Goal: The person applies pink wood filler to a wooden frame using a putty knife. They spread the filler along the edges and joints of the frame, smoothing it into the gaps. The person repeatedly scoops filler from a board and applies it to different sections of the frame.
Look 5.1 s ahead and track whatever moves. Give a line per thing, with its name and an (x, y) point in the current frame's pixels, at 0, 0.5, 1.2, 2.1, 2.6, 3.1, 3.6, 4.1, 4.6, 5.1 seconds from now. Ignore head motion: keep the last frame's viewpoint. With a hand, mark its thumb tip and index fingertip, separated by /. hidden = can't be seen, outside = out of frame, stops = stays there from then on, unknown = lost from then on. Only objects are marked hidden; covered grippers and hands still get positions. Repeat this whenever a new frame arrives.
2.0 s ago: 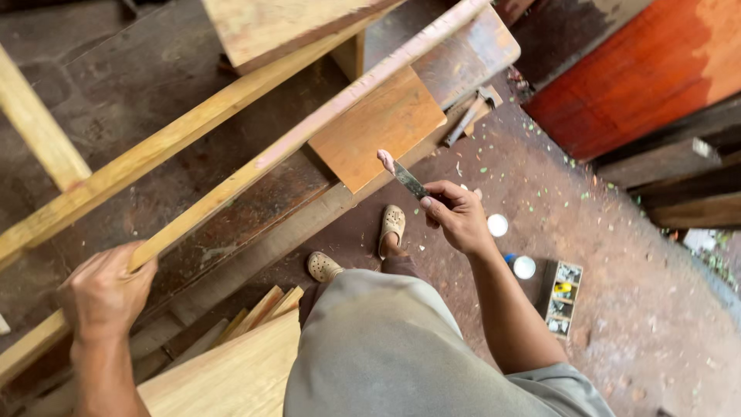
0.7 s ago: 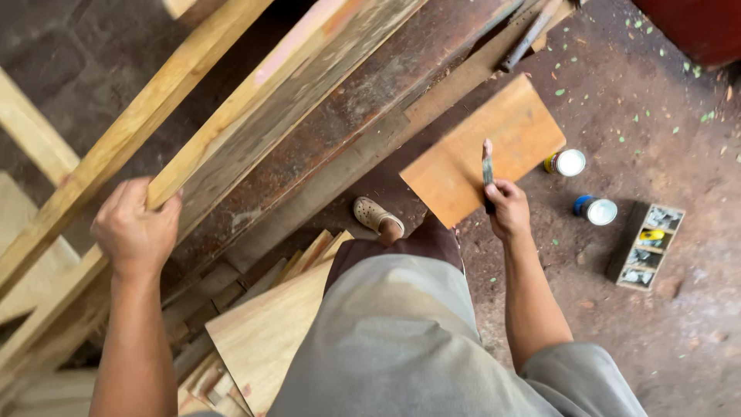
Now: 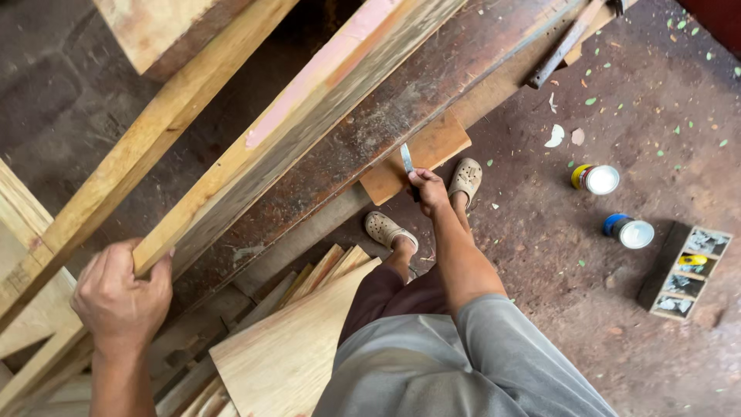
putty knife with black handle: (410, 169) (459, 224) (417, 187) (425, 195) (412, 179) (399, 206) (355, 218) (361, 225) (334, 241) (302, 264)
long pale wooden plank: (243, 168) (251, 193) (281, 205) (264, 210) (257, 226) (259, 228) (254, 229) (257, 238) (250, 239) (252, 232)
small orange-brown board: (413, 155) (391, 168) stops
left hand: (165, 253)/(143, 259) (172, 284)/(154, 294) (187, 288)/(159, 283) (181, 286)/(158, 299) (172, 295)/(150, 311) (179, 295)/(155, 310) (177, 297)/(154, 311) (177, 293)/(159, 309) (175, 300)/(155, 315) (177, 289)/(158, 305)
right hand: (412, 170)/(410, 170) (465, 230)/(465, 231) (437, 222)/(434, 197) (444, 226)/(436, 204) (452, 219)/(435, 182) (429, 229)/(418, 209) (390, 247)/(378, 225) (398, 255)/(383, 235) (362, 268)/(351, 248) (333, 287)/(322, 263)

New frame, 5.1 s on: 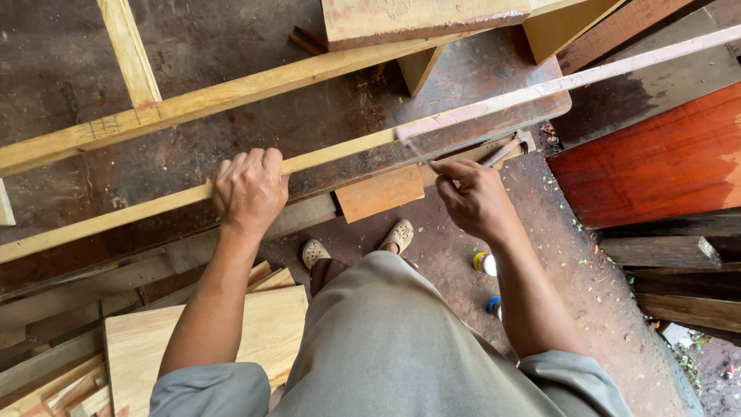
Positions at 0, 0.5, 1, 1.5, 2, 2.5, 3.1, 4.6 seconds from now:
putty knife with black handle: (425, 160) (431, 170) (410, 151) (399, 152) (354, 185) (348, 180) (376, 162) (294, 202)
long pale wooden plank: (380, 139) (375, 143) (374, 143) (369, 141) (366, 148) (365, 141) (365, 137) (297, 158)
left hand: (282, 169)/(271, 170) (280, 166)/(271, 169) (276, 159)/(271, 170) (274, 163)/(270, 166) (268, 156)/(273, 170) (268, 161)/(272, 168) (265, 156)/(271, 168) (194, 183)/(196, 185)
right hand: (446, 177)/(437, 164) (451, 186)/(442, 173) (430, 176)/(416, 155) (417, 182)/(406, 160) (376, 213)/(363, 185) (373, 204)/(361, 185) (394, 192)/(386, 171) (313, 227)/(305, 206)

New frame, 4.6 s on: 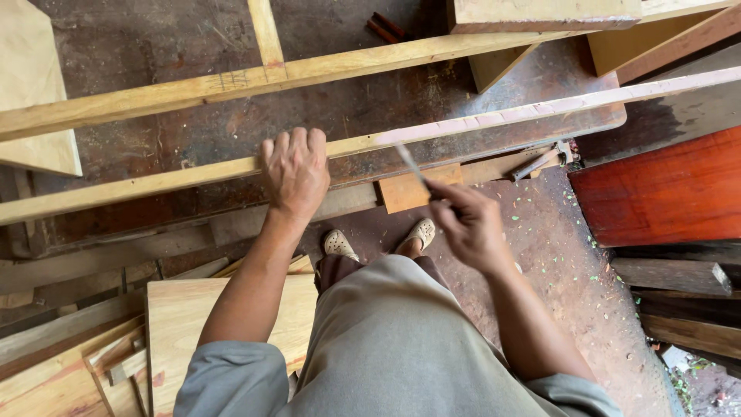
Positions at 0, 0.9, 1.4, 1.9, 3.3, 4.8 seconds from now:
putty knife with black handle: (418, 174) (555, 202) (707, 57) outside (578, 149) (592, 149)
long pale wooden plank: (417, 133) (442, 125) (541, 117) (530, 125) (501, 119) (500, 128)
left hand: (312, 142)/(314, 144) (327, 146)/(322, 142) (459, 123)/(461, 125) (430, 147)/(437, 128) (391, 141)/(390, 139) (393, 145)/(396, 142)
right hand: (435, 200)/(428, 180) (574, 230)/(560, 212) (724, 97)/(717, 74) outside (584, 171)/(584, 155) (589, 163)/(598, 146)

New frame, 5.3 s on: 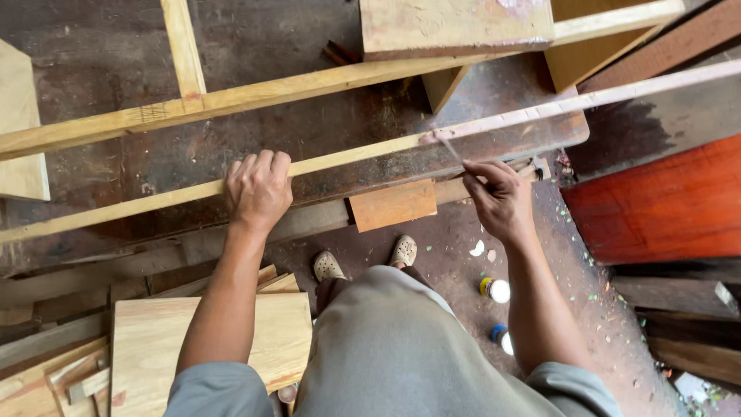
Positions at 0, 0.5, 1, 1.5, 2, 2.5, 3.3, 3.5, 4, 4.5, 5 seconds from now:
putty knife with black handle: (457, 156) (447, 153) (419, 174) (439, 153) (421, 156) (410, 166) (392, 161) (393, 185) (386, 163) (389, 162) (353, 178)
left hand: (281, 162)/(280, 162) (282, 164)/(279, 160) (281, 163)/(279, 163) (280, 164)/(277, 163) (283, 165)/(283, 165) (283, 165)/(282, 164) (278, 162)/(280, 163) (277, 160)/(280, 161) (273, 159)/(279, 159) (271, 155)/(277, 158) (271, 150)/(278, 158)
right hand: (457, 179)/(455, 166) (462, 177)/(461, 163) (440, 186)/(435, 173) (444, 173)/(442, 162) (430, 179)/(428, 165) (422, 192)/(419, 174) (400, 182)/(397, 164) (413, 202)/(407, 186) (401, 189)/(391, 171) (401, 189)/(393, 169) (367, 208)/(360, 183)

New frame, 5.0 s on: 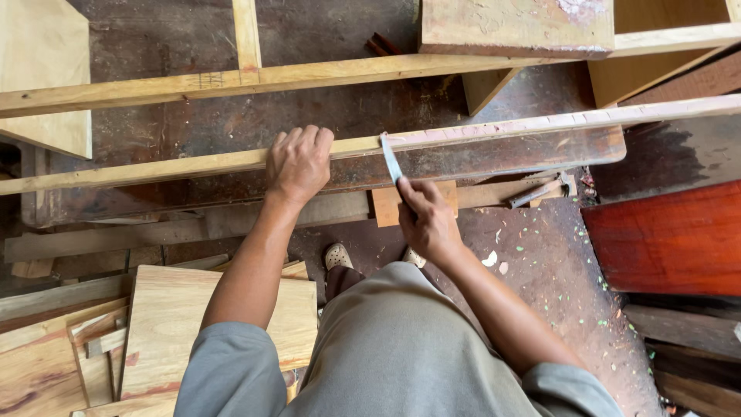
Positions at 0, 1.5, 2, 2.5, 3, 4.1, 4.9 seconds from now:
putty knife with black handle: (395, 170) (414, 166) (503, 154) (488, 151) (548, 143) outside (488, 157)
long pale wooden plank: (426, 138) (415, 135) (430, 132) (441, 126) (436, 128) (433, 132) (490, 113)
left hand: (317, 137)/(322, 145) (314, 132)/(316, 138) (325, 133)/(323, 136) (330, 139)/(328, 133) (328, 143)/(324, 138) (329, 146)/(328, 147) (265, 149)/(243, 119)
right hand: (405, 201)/(401, 176) (427, 196)/(423, 178) (509, 183)/(510, 165) (506, 175)/(502, 157) (550, 171)/(546, 155) (683, 11)/outside (492, 183)/(492, 168)

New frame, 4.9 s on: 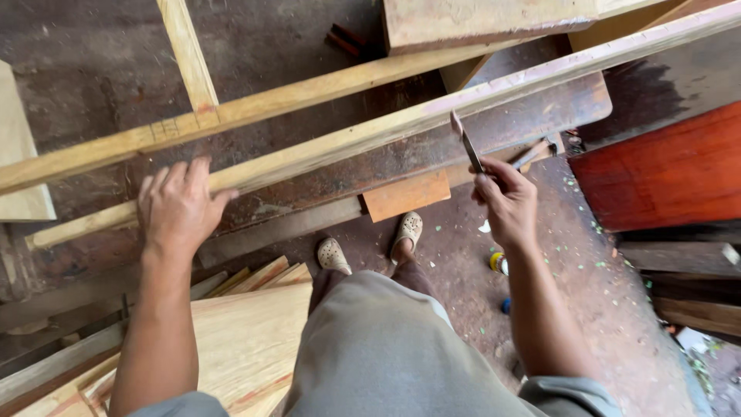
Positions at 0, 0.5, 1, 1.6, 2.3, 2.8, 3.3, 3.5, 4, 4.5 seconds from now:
putty knife with black handle: (470, 149) (424, 141) (474, 137) (416, 150) (486, 131) (425, 147) (425, 159) (436, 139) (384, 158) (361, 172)
left hand: (239, 189)/(209, 165) (237, 184)/(207, 181) (239, 190)/(213, 188) stops
right hand: (479, 176)/(477, 160) (432, 168)/(432, 146) (476, 160)/(476, 141) (427, 171)/(424, 156) (499, 143)/(492, 127) (437, 162)/(428, 150) (444, 178)/(442, 162) (442, 162)/(440, 145) (403, 183)/(398, 164) (386, 195)/(378, 179)

